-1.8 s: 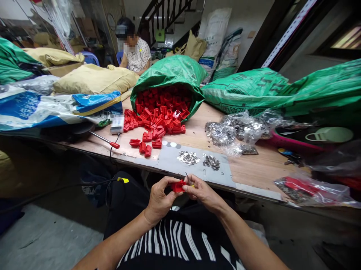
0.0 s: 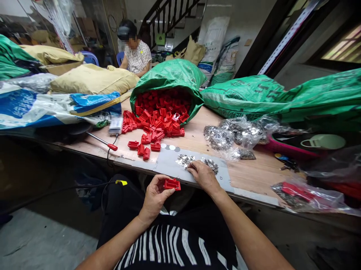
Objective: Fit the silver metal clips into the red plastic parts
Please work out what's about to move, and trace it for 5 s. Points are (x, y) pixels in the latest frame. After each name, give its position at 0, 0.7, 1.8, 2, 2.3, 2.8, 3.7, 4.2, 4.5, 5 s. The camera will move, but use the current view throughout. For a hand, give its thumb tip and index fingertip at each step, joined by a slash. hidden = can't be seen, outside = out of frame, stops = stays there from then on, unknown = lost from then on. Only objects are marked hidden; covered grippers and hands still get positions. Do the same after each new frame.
red plastic housing: (172, 184) (174, 182) (174, 183) (175, 186) (175, 186) (174, 183) (168, 170) stops
small yellow-handled screwdriver: (194, 176) (196, 173) (189, 178) (190, 179) (190, 179) (189, 179) (184, 176) (178, 176) stops
silver metal clip: hidden (186, 172) (178, 178) hidden hidden hidden hidden hidden hidden hidden
left hand: (175, 189)/(169, 180) (177, 186)/(173, 178) (176, 187)/(176, 179) (175, 188)/(179, 181) (175, 188)/(178, 181) (179, 187)/(177, 179) (171, 173)/(175, 163) (172, 175)/(175, 163) (173, 175)/(175, 165) (172, 175)/(173, 167)
right hand: (190, 168)/(189, 169) (188, 171)/(189, 172) (180, 176)/(182, 181) (180, 177)/(184, 182) (178, 178)/(183, 183) (181, 180)/(186, 184) (181, 176)/(178, 174) (180, 175)/(176, 175) stops

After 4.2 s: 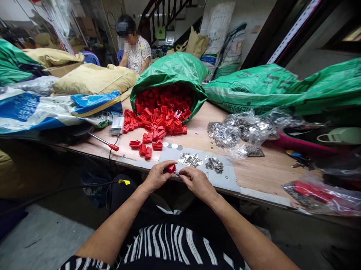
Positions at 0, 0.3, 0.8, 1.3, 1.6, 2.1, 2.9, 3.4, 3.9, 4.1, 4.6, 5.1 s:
red plastic housing: (171, 169) (171, 170) (171, 170) (172, 178) (173, 180) (174, 181) hidden hidden hidden hidden hidden hidden
red plastic housing: (148, 153) (148, 153) (148, 153) (148, 153) (148, 153) (148, 153) (148, 153) (148, 153) (157, 161) (170, 173) (170, 177) (176, 178)
left hand: (175, 175)/(177, 163) (176, 174)/(178, 165) (175, 175)/(176, 166) (169, 171)/(168, 176) (169, 171)/(174, 175) (170, 172)/(175, 175) (172, 186)/(170, 184) (153, 155)/(149, 152) (158, 165)/(155, 166) (169, 177)/(165, 175) (175, 183)/(169, 172) (175, 178)/(176, 164)
right hand: (183, 175)/(178, 175) (182, 175)/(179, 176) (181, 175)/(177, 174) (181, 183)/(175, 173) (181, 184)/(175, 174) (182, 181)/(176, 177) (200, 171)/(198, 166) (198, 173)/(196, 168) (217, 164)/(214, 163) (214, 158)/(213, 156) (209, 155)/(208, 156) (198, 161)/(198, 163)

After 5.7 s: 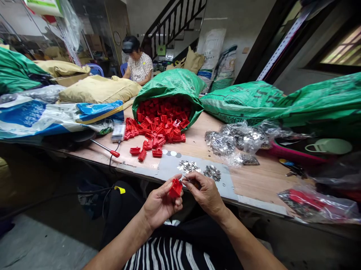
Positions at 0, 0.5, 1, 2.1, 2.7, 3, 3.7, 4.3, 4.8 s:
red plastic housing: (176, 189) (175, 190) (176, 190) (173, 181) (178, 195) (177, 198) (176, 200) (168, 189) (170, 188)
small yellow-handled screwdriver: hidden hidden hidden hidden (189, 190) (185, 191) (189, 197) (192, 187) (194, 179)
left hand: (172, 183)/(180, 175) (172, 184)/(181, 176) (172, 185)/(182, 176) (174, 186)/(173, 176) (181, 201)/(183, 189) (181, 205)/(182, 193) (179, 208)/(178, 196) (171, 192)/(170, 179) (175, 193)/(174, 181)
right hand: (183, 181)/(184, 181) (183, 184)/(182, 185) (186, 181)/(185, 181) (187, 168)/(187, 162) (181, 190)/(181, 188) (181, 194)/(180, 191) (182, 203)/(182, 195) (189, 175)/(187, 175) (186, 177)/(185, 175)

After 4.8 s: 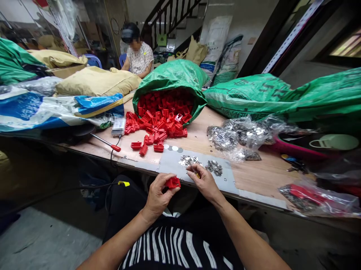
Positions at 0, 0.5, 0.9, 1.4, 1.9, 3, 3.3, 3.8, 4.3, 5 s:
red plastic housing: (173, 183) (175, 183) (176, 183) (176, 182) (178, 184) (171, 171) stops
small yellow-handled screwdriver: (196, 174) (189, 180) (189, 179) (189, 179) (189, 182) (181, 178) (179, 177) (179, 177) (179, 177) (190, 175)
silver metal clip: (187, 170) (180, 178) hidden hidden hidden hidden hidden hidden hidden hidden
left hand: (178, 188)/(177, 176) (180, 188)/(180, 176) (181, 188)/(180, 175) (180, 187)/(179, 173) (185, 191)/(183, 178) (177, 176)/(178, 167) (176, 176)/(177, 168) (177, 177)/(177, 170) (177, 177)/(177, 169) (176, 175)/(173, 165)
right hand: (188, 172)/(188, 170) (181, 178)/(182, 179) (183, 178)/(183, 179) (183, 179)/(183, 180) (182, 183)/(184, 182) (183, 178)/(180, 177) (183, 178)/(180, 178) (183, 178)/(179, 179) (183, 178)/(180, 178) (184, 174)/(185, 174)

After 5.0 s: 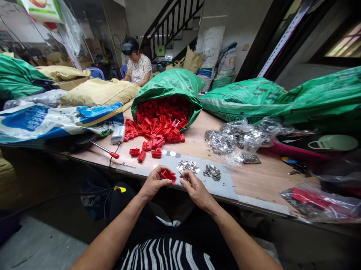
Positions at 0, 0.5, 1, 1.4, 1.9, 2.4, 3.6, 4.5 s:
red plastic housing: (169, 176) (173, 183) (174, 182) (174, 180) (173, 178) (173, 179) (167, 173) (167, 174)
small yellow-handled screwdriver: (186, 180) (187, 182) (189, 181) (189, 181) hidden hidden (174, 178) (173, 179)
left hand: (173, 181)/(170, 171) (178, 190)/(174, 178) (180, 188)/(176, 177) (179, 187)/(176, 174) (176, 183)/(174, 170) (175, 185)/(174, 168) (167, 178)/(173, 167) (168, 177)/(173, 166)
right hand: (181, 179)/(182, 179) (181, 184)/(185, 184) (183, 181)/(185, 181) (183, 180)/(184, 180) (180, 189)/(175, 188) (180, 190)/(179, 188) (178, 181)/(173, 177) (175, 179)/(171, 178)

